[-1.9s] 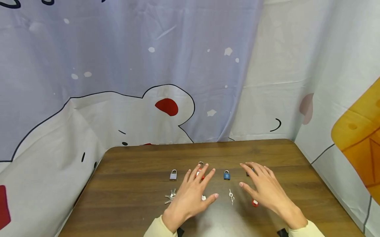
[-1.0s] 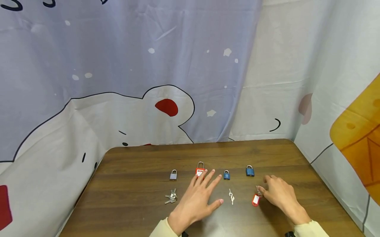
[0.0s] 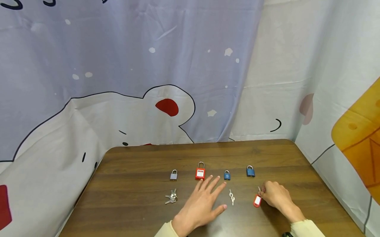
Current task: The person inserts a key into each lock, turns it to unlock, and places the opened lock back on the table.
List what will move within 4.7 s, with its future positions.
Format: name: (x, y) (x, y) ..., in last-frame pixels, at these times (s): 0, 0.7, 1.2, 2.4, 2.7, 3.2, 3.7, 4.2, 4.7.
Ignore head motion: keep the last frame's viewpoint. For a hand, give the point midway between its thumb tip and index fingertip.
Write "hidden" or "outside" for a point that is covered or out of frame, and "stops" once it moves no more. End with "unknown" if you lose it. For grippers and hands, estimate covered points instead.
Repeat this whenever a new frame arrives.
key with red tag: (258, 198) (258, 200) (260, 198) (249, 182) (243, 180) (232, 183) (226, 185) (222, 187) (221, 189)
left hand: (224, 192) (226, 195) (228, 194) (221, 175) (217, 170) (214, 172) (213, 177) (211, 177) (210, 178)
right hand: (259, 192) (256, 192) (256, 188) (241, 172) (236, 171) (223, 175) (216, 179) stops

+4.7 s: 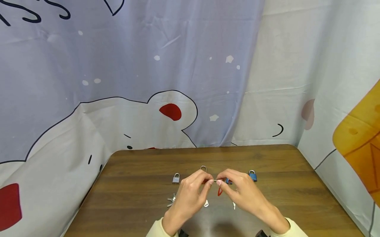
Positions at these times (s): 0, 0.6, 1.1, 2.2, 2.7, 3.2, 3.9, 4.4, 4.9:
key with red tag: (220, 188) (225, 193) (235, 193) (267, 196) (272, 201) (274, 204) (276, 207) stops
left hand: (210, 179) (210, 179) (212, 170) (237, 166) (244, 165) (246, 168) (250, 174) (250, 178) (252, 170)
right hand: (214, 180) (216, 187) (227, 186) (258, 189) (263, 193) (265, 195) (267, 199) stops

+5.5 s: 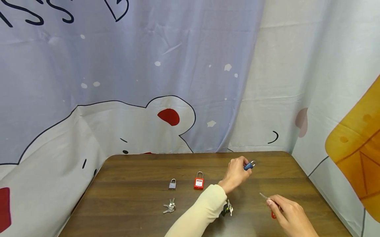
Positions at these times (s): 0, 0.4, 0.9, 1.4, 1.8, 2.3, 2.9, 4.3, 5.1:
key with red tag: (273, 211) (271, 209) (266, 203) (254, 196) (243, 192) (230, 190) (216, 192) (215, 196) (214, 198)
larger blue padlock: (249, 166) (248, 164) (246, 163) (234, 163) (222, 164) (209, 165) (199, 168) (206, 177) (206, 179)
left hand: (245, 166) (245, 164) (243, 163) (231, 163) (219, 165) (206, 166) (196, 168) (202, 176) (203, 176)
right hand: (263, 201) (262, 200) (257, 194) (246, 189) (235, 185) (223, 184) (209, 184) (207, 187) (207, 187)

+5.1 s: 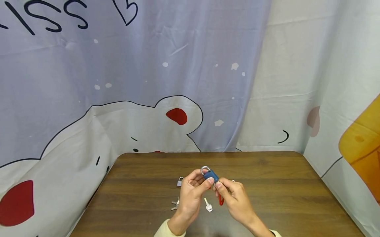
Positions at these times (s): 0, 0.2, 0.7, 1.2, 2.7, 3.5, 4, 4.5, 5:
key with red tag: (220, 196) (219, 196) (218, 197) (216, 186) hidden hidden (204, 200) hidden hidden
larger blue padlock: (210, 175) (210, 175) (209, 175) (210, 177) (214, 191) stops
left hand: (209, 174) (209, 175) (209, 175) (210, 176) (213, 190) (212, 190) stops
right hand: (213, 185) (212, 186) (211, 187) (212, 187) (220, 186) (221, 188) stops

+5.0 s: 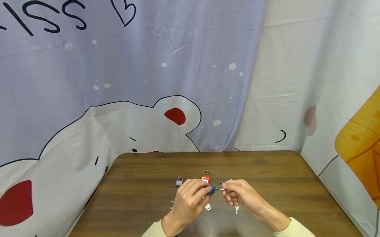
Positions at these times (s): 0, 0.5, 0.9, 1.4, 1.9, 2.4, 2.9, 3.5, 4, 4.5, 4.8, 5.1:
key with red tag: hidden hidden (200, 193) (208, 193) (213, 193) (223, 187) (239, 186) (252, 187) (259, 189) (261, 193) stops
larger blue padlock: (214, 190) (211, 188) (207, 184) (206, 181) (210, 178) (220, 172) (236, 171) (250, 173) (258, 175) (260, 177) stops
left hand: (208, 188) (205, 185) (205, 183) (205, 180) (208, 179) (218, 174) (234, 174) (248, 175) (256, 176) (258, 179) (257, 181) (258, 182)
right hand: (221, 189) (221, 183) (224, 178) (227, 179) (229, 181) (242, 181) (255, 187) (261, 195) (264, 198) (264, 201) stops

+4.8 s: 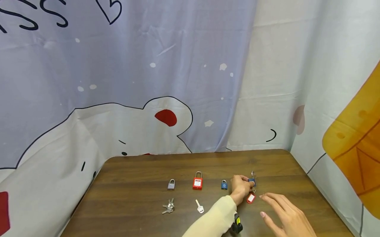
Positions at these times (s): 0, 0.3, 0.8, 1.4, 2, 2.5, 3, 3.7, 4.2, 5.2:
left hand: (249, 181) (250, 182) (249, 183) (251, 177) (253, 168) (239, 162) (229, 160) (212, 173) (205, 182) (195, 192)
right hand: (255, 203) (256, 204) (257, 205) (256, 205) (258, 201) (254, 197) (249, 185) (243, 176) (236, 177) (225, 188)

